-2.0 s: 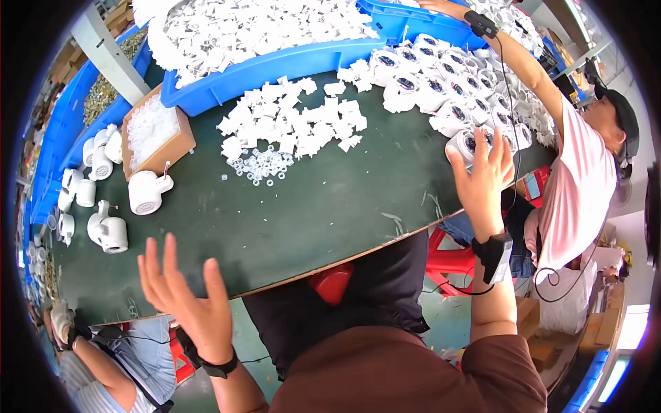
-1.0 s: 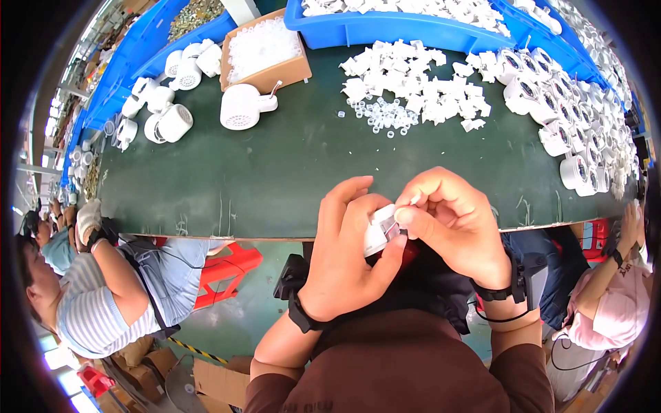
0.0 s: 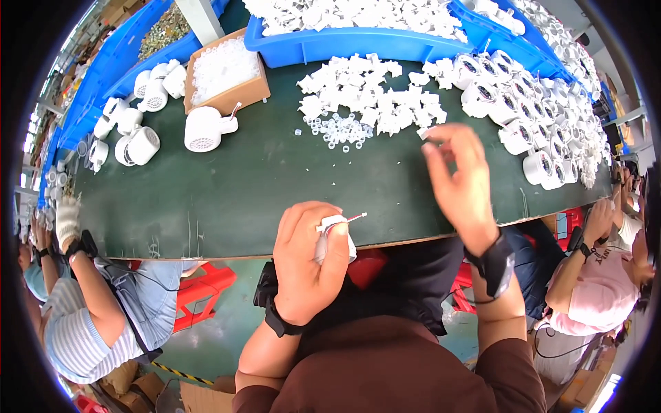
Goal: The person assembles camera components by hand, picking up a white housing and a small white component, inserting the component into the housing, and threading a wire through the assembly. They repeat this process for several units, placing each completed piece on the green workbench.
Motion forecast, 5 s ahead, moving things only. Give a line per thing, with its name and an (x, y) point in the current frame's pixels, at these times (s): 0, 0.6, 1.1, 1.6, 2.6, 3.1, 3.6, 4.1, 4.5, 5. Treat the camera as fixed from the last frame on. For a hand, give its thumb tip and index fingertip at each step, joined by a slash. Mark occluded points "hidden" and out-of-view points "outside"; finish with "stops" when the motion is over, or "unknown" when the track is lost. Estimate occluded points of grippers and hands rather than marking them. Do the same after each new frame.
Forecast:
white camera housing with wire: (336, 240) (369, 245) (358, 223) (370, 209) (381, 209) (381, 210) (385, 210) (362, 232) (367, 237) (318, 323)
small white plastic cover: (424, 132) (396, 210) (419, 213) (384, 206) (390, 211) (389, 213) (388, 207) (368, 214) (377, 224) hidden
left hand: (340, 226)/(337, 219) (378, 236)/(380, 224) (359, 210)/(362, 199) (369, 213)/(371, 175) (382, 226)/(383, 185) (382, 221)/(384, 193) (384, 216)/(388, 196) (370, 225)/(367, 205) (374, 234)/(375, 215) (324, 322)/(320, 309)
right hand: (431, 149)/(428, 133) (403, 217)/(392, 187) (416, 227)/(419, 191) (387, 226)/(383, 185) (385, 233)/(392, 193) (383, 235)/(393, 200) (388, 232)/(397, 197) (388, 222)/(388, 210) (395, 162)/(393, 155) (334, 291)/(328, 280)

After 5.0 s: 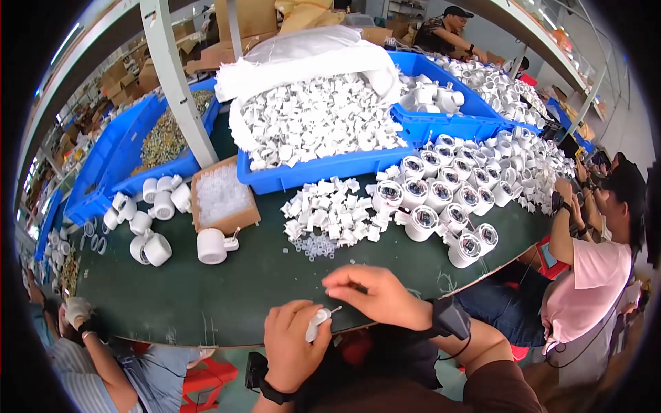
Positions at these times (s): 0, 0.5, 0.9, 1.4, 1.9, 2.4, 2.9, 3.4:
white camera housing with wire: (317, 324) (313, 354) (312, 361) (313, 354) (303, 356) (307, 352) (312, 345) (281, 318)
left hand: (323, 323)/(319, 310) (324, 350)/(313, 341) (323, 362)/(312, 351) (323, 349)/(311, 342) (325, 346)/(310, 338) (328, 349)/(315, 340) (321, 354)/(314, 345) (288, 331)/(283, 323)
right hand: (334, 292)/(327, 281) (326, 342)/(318, 339) (322, 356)/(317, 355) (319, 342)/(314, 340) (330, 332)/(320, 333) (328, 337)/(323, 337) (325, 341)/(318, 340) (332, 340)/(324, 333)

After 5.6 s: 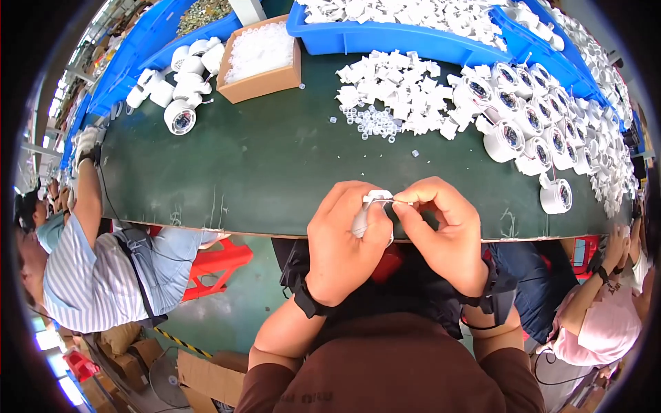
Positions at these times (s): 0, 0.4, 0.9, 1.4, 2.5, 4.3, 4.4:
white camera housing with wire: (372, 215) (374, 226) (369, 227) (381, 237) (365, 219) (303, 185) (273, 178)
small white plastic cover: (448, 129) (448, 129) (440, 117) (404, 200) (369, 202) hidden hidden
left hand: (372, 208)/(377, 197) (382, 215)/(381, 206) (374, 211)/(377, 207) (392, 225)/(395, 216) (380, 220)/(374, 193) (323, 209)/(303, 184) (297, 200)/(258, 165)
right hand: (397, 206)/(398, 200) (416, 196)/(414, 188) (439, 138)/(438, 119) (412, 214)/(398, 186) (381, 228)/(378, 194) (403, 209)/(403, 188) (423, 196)/(433, 169)

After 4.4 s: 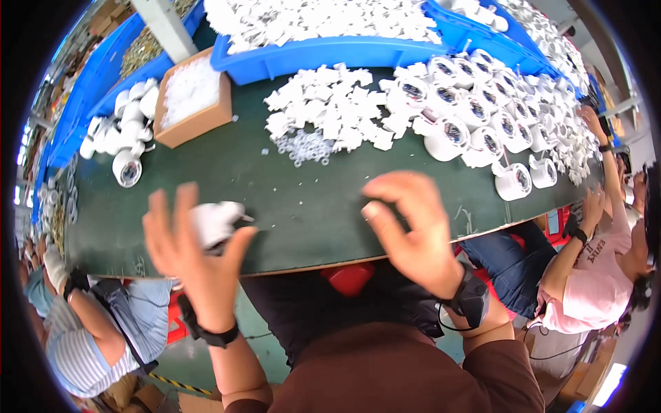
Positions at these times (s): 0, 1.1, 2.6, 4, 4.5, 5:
white camera housing with wire: (215, 223) (116, 171) stops
white camera housing with wire: (447, 137) (329, 244) (308, 267) (278, 248) (283, 249) (275, 271)
small white plastic cover: hidden hidden (334, 221) (320, 237) (321, 242) (295, 242)
left hand: (246, 236)/(200, 211) (337, 244)/(335, 217) (333, 254)/(334, 240) (309, 251)/(307, 216) (313, 252)/(313, 226) (301, 252)/(298, 231)
right hand: (370, 213)/(375, 185) (351, 237)/(343, 213) (346, 233)/(338, 217) (324, 259)/(314, 224) (323, 261)/(320, 228) (319, 246)/(309, 223)

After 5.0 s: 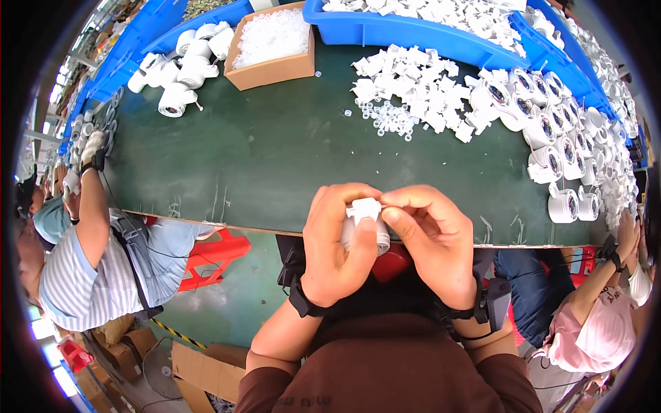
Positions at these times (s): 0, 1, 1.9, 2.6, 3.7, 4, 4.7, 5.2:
white camera housing with wire: (366, 229) (377, 219) (371, 222) (201, 123) stops
white camera housing with wire: (491, 95) (491, 95) (491, 95) (489, 96) (379, 213) (377, 217) (371, 224) (369, 225)
small white plastic cover: (365, 210) (389, 210) (383, 208) hidden hidden hidden hidden hidden
left hand: (368, 221)/(369, 199) (384, 220)/(387, 198) (378, 218)/(376, 204) (334, 201)/(318, 151) (382, 229)/(380, 182) (383, 221)/(382, 196) (378, 213)/(376, 202) (379, 215)/(377, 205)
right hand: (387, 219)/(385, 193) (420, 186)/(417, 177) (396, 200)/(387, 196) (478, 106)/(501, 85) (396, 260)/(395, 230) (408, 221)/(405, 208) (444, 175)/(442, 169) (466, 142)/(468, 129)

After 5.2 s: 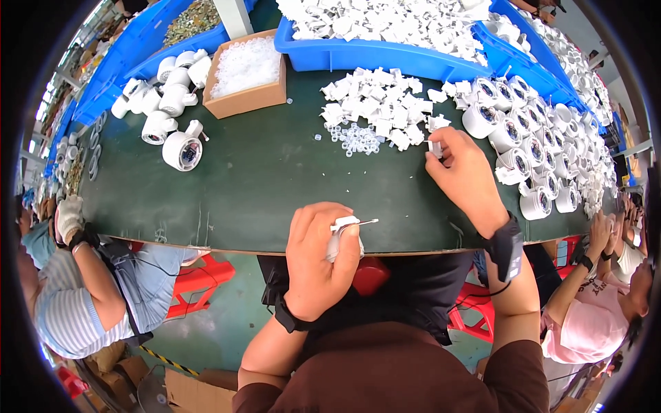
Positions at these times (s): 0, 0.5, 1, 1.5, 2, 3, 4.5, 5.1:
white camera housing with wire: (344, 240) (360, 262) (331, 241) (341, 224) (345, 224) (337, 255) (339, 251) (352, 231)
small white plastic cover: (436, 149) (381, 218) (384, 231) (355, 221) (356, 226) (333, 217) (339, 211) (363, 218)
left hand: (353, 230)/(350, 221) (357, 229)/(373, 223) (338, 225)/(339, 212) (341, 233)/(343, 202) (355, 236)/(349, 209) (327, 223)/(339, 214) (335, 211)/(333, 209) (361, 226)/(358, 209)
right hand: (434, 154)/(436, 141) (391, 230)/(385, 183) (383, 247)/(373, 215) (354, 244)/(355, 210) (356, 250)/(364, 221) (358, 229)/(356, 221) (363, 226)/(359, 215) (400, 147)/(398, 141)

